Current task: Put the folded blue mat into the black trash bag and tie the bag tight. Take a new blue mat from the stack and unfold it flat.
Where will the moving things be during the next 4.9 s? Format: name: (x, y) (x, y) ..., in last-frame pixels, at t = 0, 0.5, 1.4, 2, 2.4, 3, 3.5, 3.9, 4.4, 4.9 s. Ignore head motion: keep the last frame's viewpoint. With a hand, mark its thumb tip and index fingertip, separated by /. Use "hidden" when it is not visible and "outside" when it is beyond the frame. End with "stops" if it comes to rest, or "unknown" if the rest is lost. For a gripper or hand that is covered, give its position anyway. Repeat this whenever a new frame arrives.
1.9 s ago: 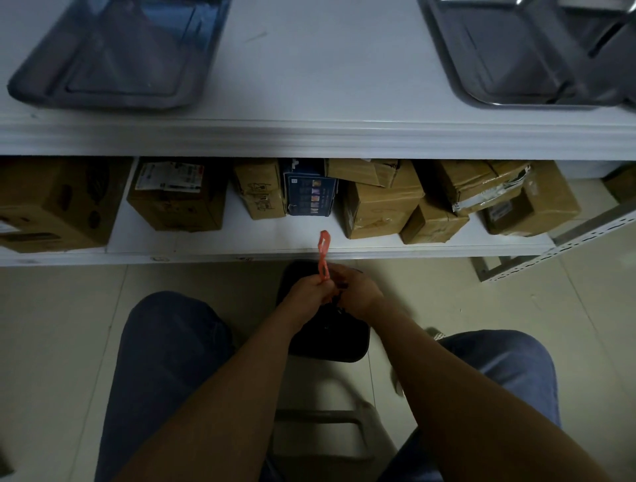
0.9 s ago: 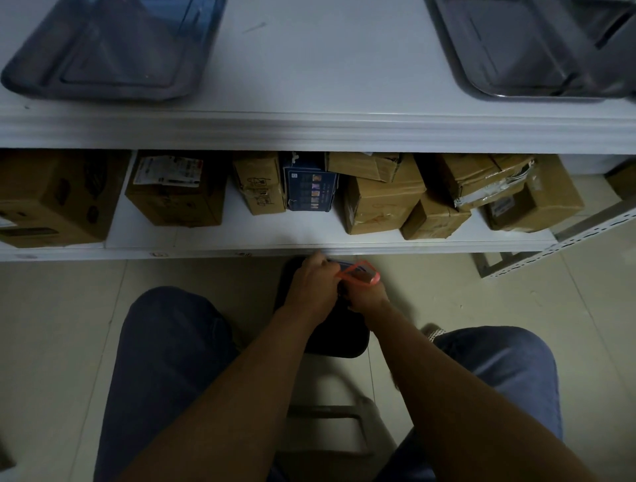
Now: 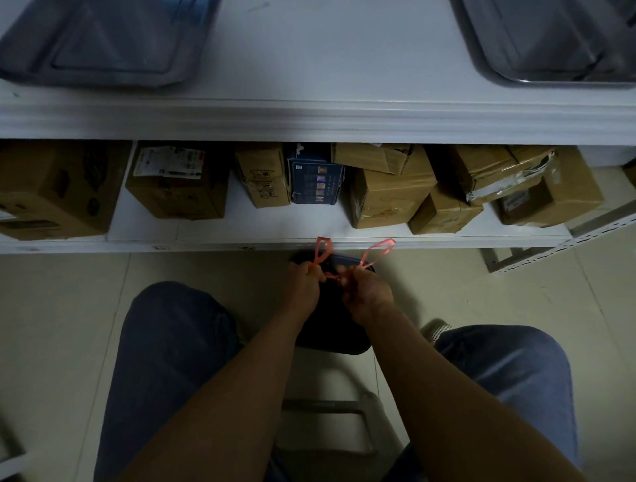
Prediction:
black trash bag with red drawstring: (332, 303) (331, 302) (334, 306) (329, 326) (329, 326) hidden hidden hidden hidden hidden
left hand: (321, 266)/(324, 280) (292, 274)/(304, 265) (299, 281)/(302, 282) (289, 250)/(298, 248) (280, 183)/(289, 183) outside outside outside outside outside
right hand: (349, 270)/(343, 270) (372, 285)/(369, 283) (367, 281)/(365, 285) (368, 238)/(362, 238) (363, 166)/(347, 163) outside outside outside outside outside

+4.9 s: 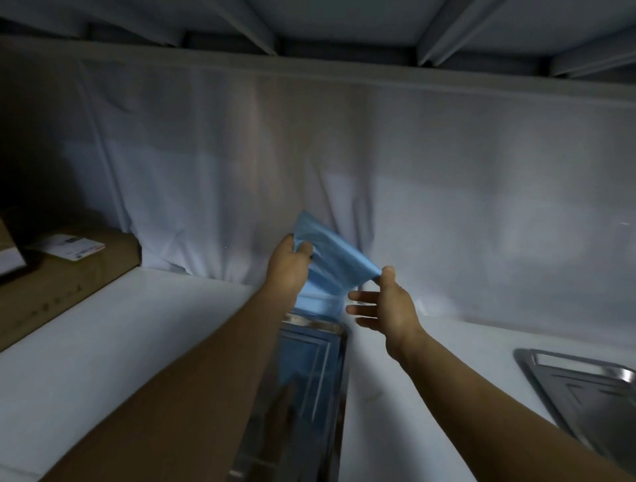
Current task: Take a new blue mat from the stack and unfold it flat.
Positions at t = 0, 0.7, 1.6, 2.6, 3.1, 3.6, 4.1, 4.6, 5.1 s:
blue and white mat: (333, 260) (384, 330) outside outside outside outside outside outside outside
left hand: (308, 242)/(313, 235) (356, 342)/(366, 332) (392, 439)/(391, 426) (454, 455)/(430, 427) (455, 467)/(431, 477) (371, 429)/(361, 408) (418, 444)/(403, 413) (411, 382)/(396, 366) (457, 449)/(418, 426)
right hand: (388, 269)/(362, 275) (433, 359)/(432, 322) outside outside outside outside (544, 474)/(563, 480) outside/(489, 470) (503, 451)/(486, 447)

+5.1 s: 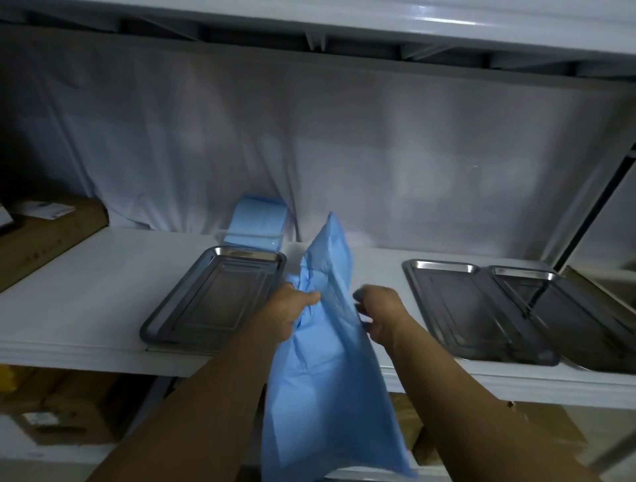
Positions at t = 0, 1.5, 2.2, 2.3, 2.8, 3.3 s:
blue and white mat: (326, 363) (356, 328) (341, 355) (343, 344) (336, 340) (337, 341)
left hand: (328, 296)/(314, 295) (294, 258)/(271, 237) (378, 325)/(369, 327) (376, 299)/(374, 317) (321, 327)/(301, 295) (327, 332)/(310, 313)
right hand: (351, 292)/(344, 293) (432, 257)/(431, 258) (423, 296)/(425, 294) (413, 280)/(414, 280) (384, 310)/(411, 314) (387, 337)/(393, 340)

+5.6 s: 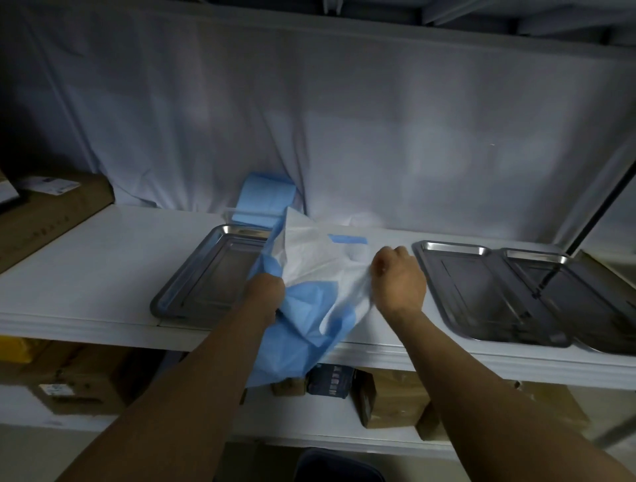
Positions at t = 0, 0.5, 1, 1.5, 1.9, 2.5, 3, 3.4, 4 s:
blue and white mat: (310, 293) (354, 309) (352, 313) (355, 295) (354, 294) (357, 294) (360, 295) (354, 299) (350, 296)
right hand: (384, 259)/(379, 261) (404, 293)/(412, 294) (407, 306)/(424, 329) (415, 283)/(424, 277) (394, 328)/(396, 311) (444, 339)/(448, 325) (435, 350)/(450, 332) (459, 328)/(445, 336) (425, 314)/(431, 320)

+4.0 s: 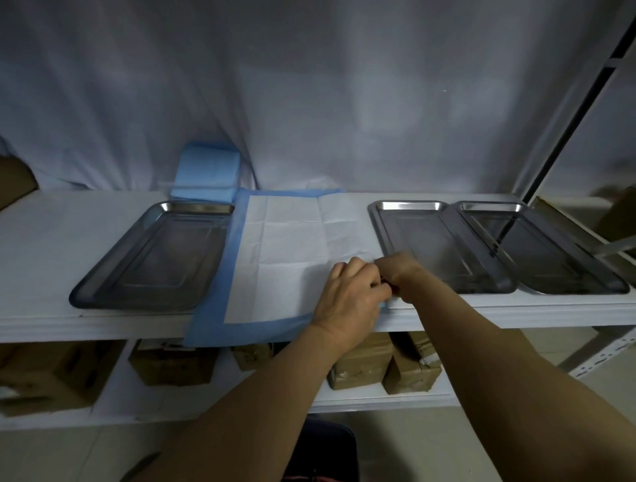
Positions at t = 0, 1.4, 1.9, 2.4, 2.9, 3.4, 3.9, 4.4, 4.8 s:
blue and white mat: (290, 263) (303, 269) (302, 271) (293, 258) (305, 243) (307, 239) (307, 248) stops
left hand: (375, 310)/(386, 301) (246, 317)/(242, 332) (241, 308)/(231, 320) (222, 279)/(224, 287) (198, 209)/(229, 218) (241, 193)/(252, 204) (250, 208)/(263, 217) (265, 209)/(270, 212) (280, 192)/(286, 207)
right hand: (371, 274)/(375, 280) (393, 309)/(392, 309) (373, 325)/(390, 331) (393, 296)/(384, 287) (366, 258)/(367, 268) (365, 230)/(367, 241) (368, 236)/(371, 246) (371, 241)/(373, 247) (370, 244)/(377, 244)

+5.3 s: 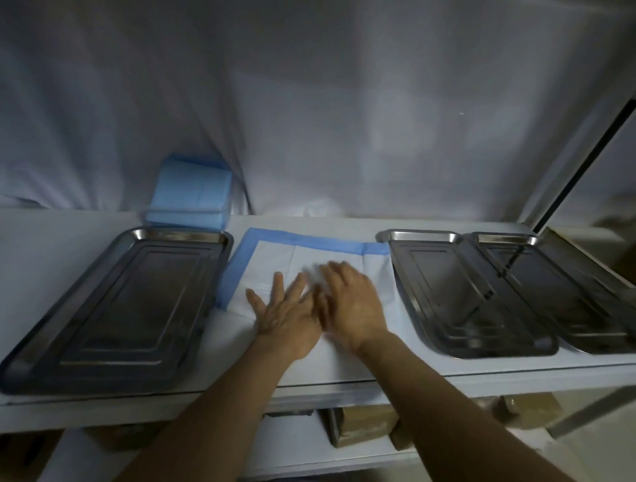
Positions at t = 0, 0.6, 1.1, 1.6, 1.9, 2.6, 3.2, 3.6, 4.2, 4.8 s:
blue and white mat: (308, 283) (316, 305) (314, 353) (299, 333) (296, 337) (295, 349) (301, 354) stops
left hand: (320, 305)/(318, 278) (306, 320)/(299, 300) (305, 359)/(288, 363) (313, 363)/(324, 361) (328, 369)/(332, 358) (324, 380)/(318, 395) (345, 385)/(339, 391) (369, 446)/(345, 386) (353, 431)/(341, 399) (339, 362)/(336, 355)
right hand: (323, 288)/(324, 256) (345, 336)/(350, 316) (347, 380)/(352, 408) (368, 318)/(356, 280) (375, 363)/(373, 378) (394, 397)/(389, 386) (380, 432)/(408, 396) (416, 413)/(409, 413) (387, 382)/(389, 376) (365, 390)/(415, 370)

